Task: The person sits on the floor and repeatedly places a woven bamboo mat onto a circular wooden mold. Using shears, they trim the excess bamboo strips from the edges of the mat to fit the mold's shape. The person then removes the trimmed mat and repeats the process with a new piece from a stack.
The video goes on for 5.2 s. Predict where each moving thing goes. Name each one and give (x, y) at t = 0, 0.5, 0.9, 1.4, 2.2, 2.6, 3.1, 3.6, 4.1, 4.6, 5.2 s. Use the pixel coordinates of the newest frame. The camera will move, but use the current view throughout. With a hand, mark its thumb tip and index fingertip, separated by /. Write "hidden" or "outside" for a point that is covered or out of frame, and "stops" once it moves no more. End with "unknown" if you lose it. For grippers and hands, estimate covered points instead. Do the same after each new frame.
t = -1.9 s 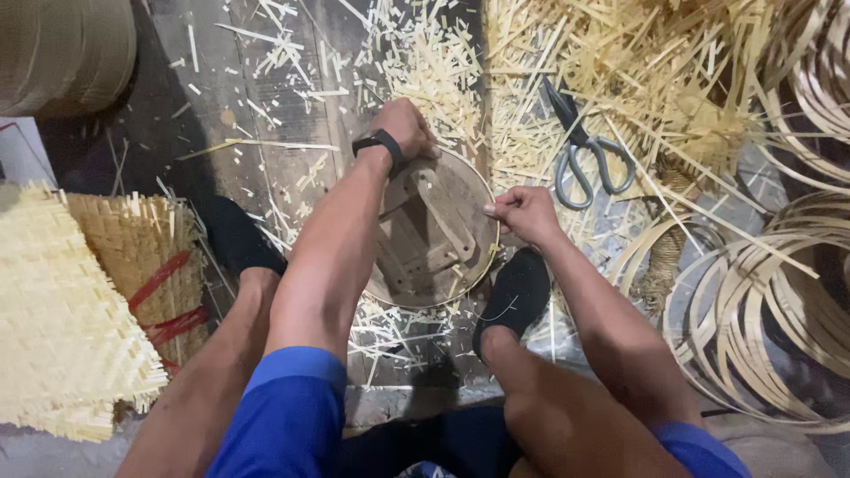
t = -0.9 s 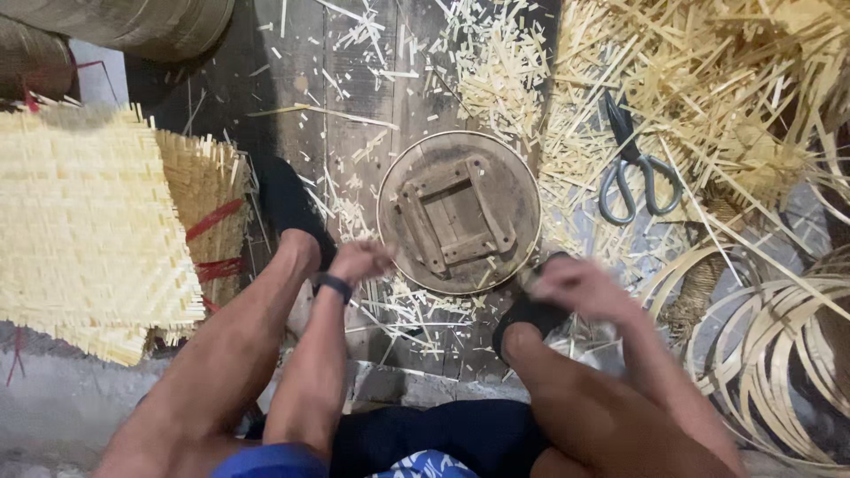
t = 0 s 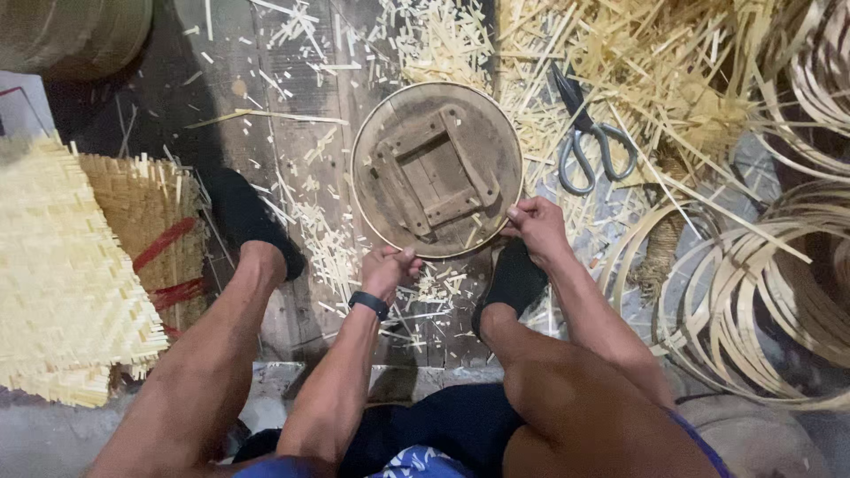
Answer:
round wooden mold: (437, 170) (436, 180) (472, 166) (482, 191) (454, 183) (411, 171) (411, 171) (411, 171) (411, 171) (411, 171) hidden
round woven bamboo tray: (437, 170) (436, 178) (455, 138) (343, 94) (417, 128) hidden hidden hidden hidden hidden hidden
square woven bamboo mat: (64, 263) (64, 263) (64, 263) (64, 263) (64, 263) (64, 263) (64, 263) (64, 263) outside (336, 221) (446, 175)
square woven bamboo mat: hidden hidden hidden hidden hidden hidden hidden hidden hidden (182, 165) (254, 124)
left hand: (412, 248)/(409, 252) (398, 233)/(394, 236) (411, 220)/(400, 180) (206, 87)/(235, 111) (465, 226)/(474, 194) unknown
right hand: (511, 208)/(515, 210) (482, 195)/(500, 171) (475, 176)/(468, 152) (529, 189)/(500, 172) (513, 238)/(509, 225) (515, 229)/(507, 222) (514, 220)/(504, 218) (513, 221)/(504, 222) (481, 216)/(468, 232) (535, 189)/(504, 198) (539, 210)/(538, 199)

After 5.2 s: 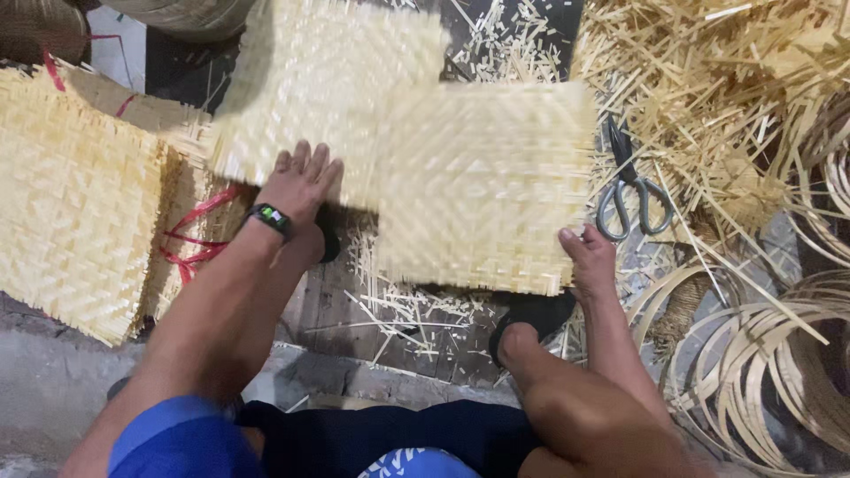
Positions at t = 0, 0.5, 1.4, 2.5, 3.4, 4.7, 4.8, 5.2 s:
square woven bamboo mat: (485, 186) (482, 180) (459, 169) (462, 164) (449, 147) (440, 150) (441, 150) (463, 176)
square woven bamboo mat: (325, 104) (90, 143) (125, 247) stops
left hand: (311, 189)/(339, 144) (376, 215)/(388, 175) (377, 187)/(368, 190) (387, 183)/(376, 178) (378, 171)/(363, 173) (366, 174)/(353, 179) (369, 173)/(350, 180) (407, 157)/(362, 115)
right hand: (564, 233)/(564, 223) (552, 230)/(559, 239) (448, 223)/(449, 184) (615, 272)/(681, 256) outside outside outside outside

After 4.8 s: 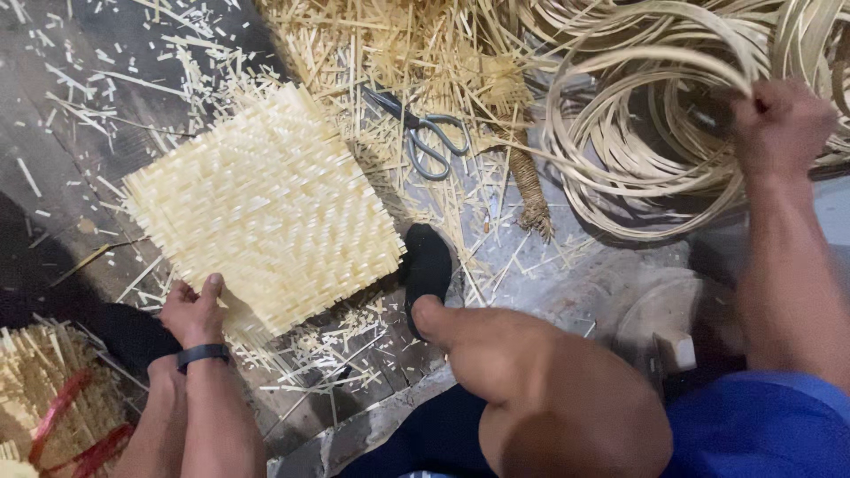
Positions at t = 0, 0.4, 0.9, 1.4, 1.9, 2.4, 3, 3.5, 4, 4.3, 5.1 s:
square woven bamboo mat: (266, 210) (278, 228) (278, 228) (278, 228) (278, 228) (278, 228) (278, 228) (278, 228) (274, 229) (278, 227) (283, 241)
bamboo hoop: (651, 80) (583, 19) (308, 178) (241, 219) (277, 230) (279, 230) (294, 218) (297, 227) (275, 241) (281, 235) (281, 242)
bamboo hoop: hidden (534, 54) (479, 113) stops
left hand: (216, 276)/(205, 294) (213, 251)/(136, 251) (157, 217)/(209, 208) (119, 272)/(152, 275) (213, 286)/(202, 273) (214, 278)/(204, 273) (221, 272)/(216, 273) (229, 280)/(223, 282) (211, 189)/(205, 178) (211, 181)/(210, 175) (228, 172)/(236, 188)
right hand: (765, 115)/(763, 107) outside (384, 72)/(384, 52) (326, 152)/(318, 133) (350, 189)/(339, 166) (351, 191)/(351, 178) (366, 188)/(368, 181) (366, 198)/(369, 187) (310, 315)/(265, 294) (309, 329)/(276, 294) (247, 165)/(254, 164)

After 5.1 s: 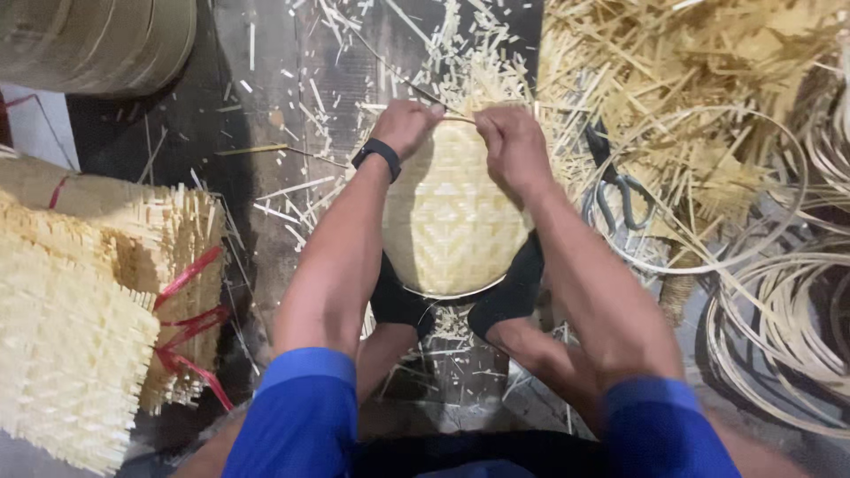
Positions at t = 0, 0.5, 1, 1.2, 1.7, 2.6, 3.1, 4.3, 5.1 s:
square woven bamboo mat: (454, 206) (459, 202) (456, 205) (454, 205) (439, 211) (453, 255) (454, 212) (451, 228) (461, 243)
bamboo hoop: (454, 207) (458, 202) (455, 205) (454, 205) (446, 210) (453, 247) (455, 211) (451, 227) (460, 243)
left hand: (442, 110)/(431, 126) (442, 108)/(423, 120) (443, 112)/(422, 123) (425, 104)/(419, 99) (354, 176)/(368, 196) (479, 284)/(495, 261) (423, 236)/(420, 219) (365, 204)/(349, 198) (457, 237)/(429, 206)
right hand: (488, 124)/(489, 125) (525, 130)/(520, 151) (516, 124)/(513, 140) (449, 95)/(450, 85) (357, 155)/(413, 153) (632, 279)/(651, 255) (545, 190)/(524, 189) (546, 207)/(551, 194) (551, 226)/(564, 207)

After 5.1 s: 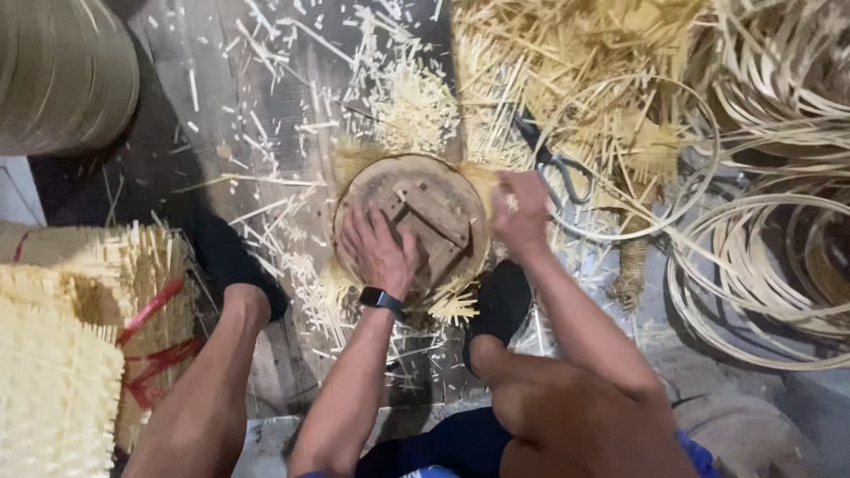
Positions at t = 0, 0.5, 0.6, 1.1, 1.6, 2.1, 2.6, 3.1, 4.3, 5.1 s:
round wooden mold: (410, 226) (400, 228) (400, 228) (396, 220) (394, 211) (400, 213) (403, 202) (403, 211) (402, 222) (399, 229)
square woven bamboo mat: (410, 228) (399, 230) (399, 230) (396, 220) (394, 212) (400, 214) (403, 202) (403, 210) (402, 222) (399, 229)
bamboo hoop: (410, 228) (399, 229) (399, 229) (396, 220) (394, 212) (400, 214) (403, 202) (403, 211) (402, 222) (399, 229)
bamboo hoop: (624, 157) (779, 188) outside (791, 222) hidden hidden hidden hidden hidden hidden
dark metal shears: (547, 157) (547, 157) (547, 157) (546, 158) (544, 226) (507, 200) (505, 179) (493, 174) (500, 174) (485, 169)
left hand: (406, 224)/(373, 198) (441, 212)/(381, 188) (444, 220)/(389, 185) (443, 240)/(416, 188) (438, 240)/(422, 186) (443, 240)/(432, 190) (436, 242)/(444, 185) (434, 250)/(443, 196) (439, 260)/(419, 211) (421, 273)/(422, 219)
right hand: (492, 195)/(500, 175) (687, 232)/(676, 224) (810, 234)/(800, 229) (553, 201)/(579, 175) (534, 245)/(553, 232) (506, 212)/(525, 206) (501, 196)/(524, 177) (492, 185)/(512, 164) (510, 186)/(523, 172) (505, 181)/(514, 170)

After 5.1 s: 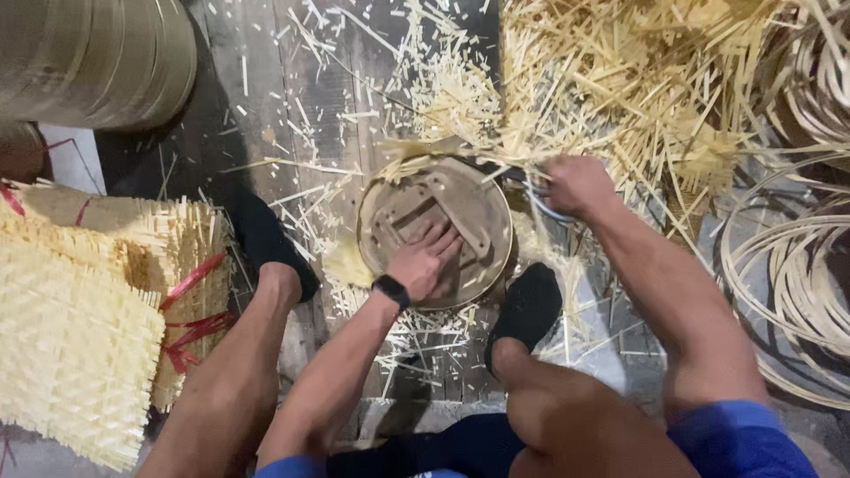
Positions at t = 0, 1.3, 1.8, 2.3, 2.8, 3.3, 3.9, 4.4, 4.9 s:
dark metal shears: (526, 177) (512, 178) (490, 175) (515, 173) (521, 174) (529, 180) (536, 154) (513, 161) (522, 223)
left hand: (453, 276)/(458, 222) (443, 278)/(461, 216) (484, 242)/(437, 203) (477, 271)/(455, 216) (462, 289)/(465, 230) (452, 297)/(467, 240) (447, 303)/(465, 248) (428, 300)/(461, 255) (457, 282)/(454, 261)
right hand: (546, 190)/(556, 180) (537, 183)/(551, 184) (509, 199)/(528, 183) (532, 182)/(542, 184) (546, 192)/(552, 179) (551, 195)/(557, 187) (553, 173)/(567, 171) (538, 171)/(548, 166) (529, 238)/(546, 229)

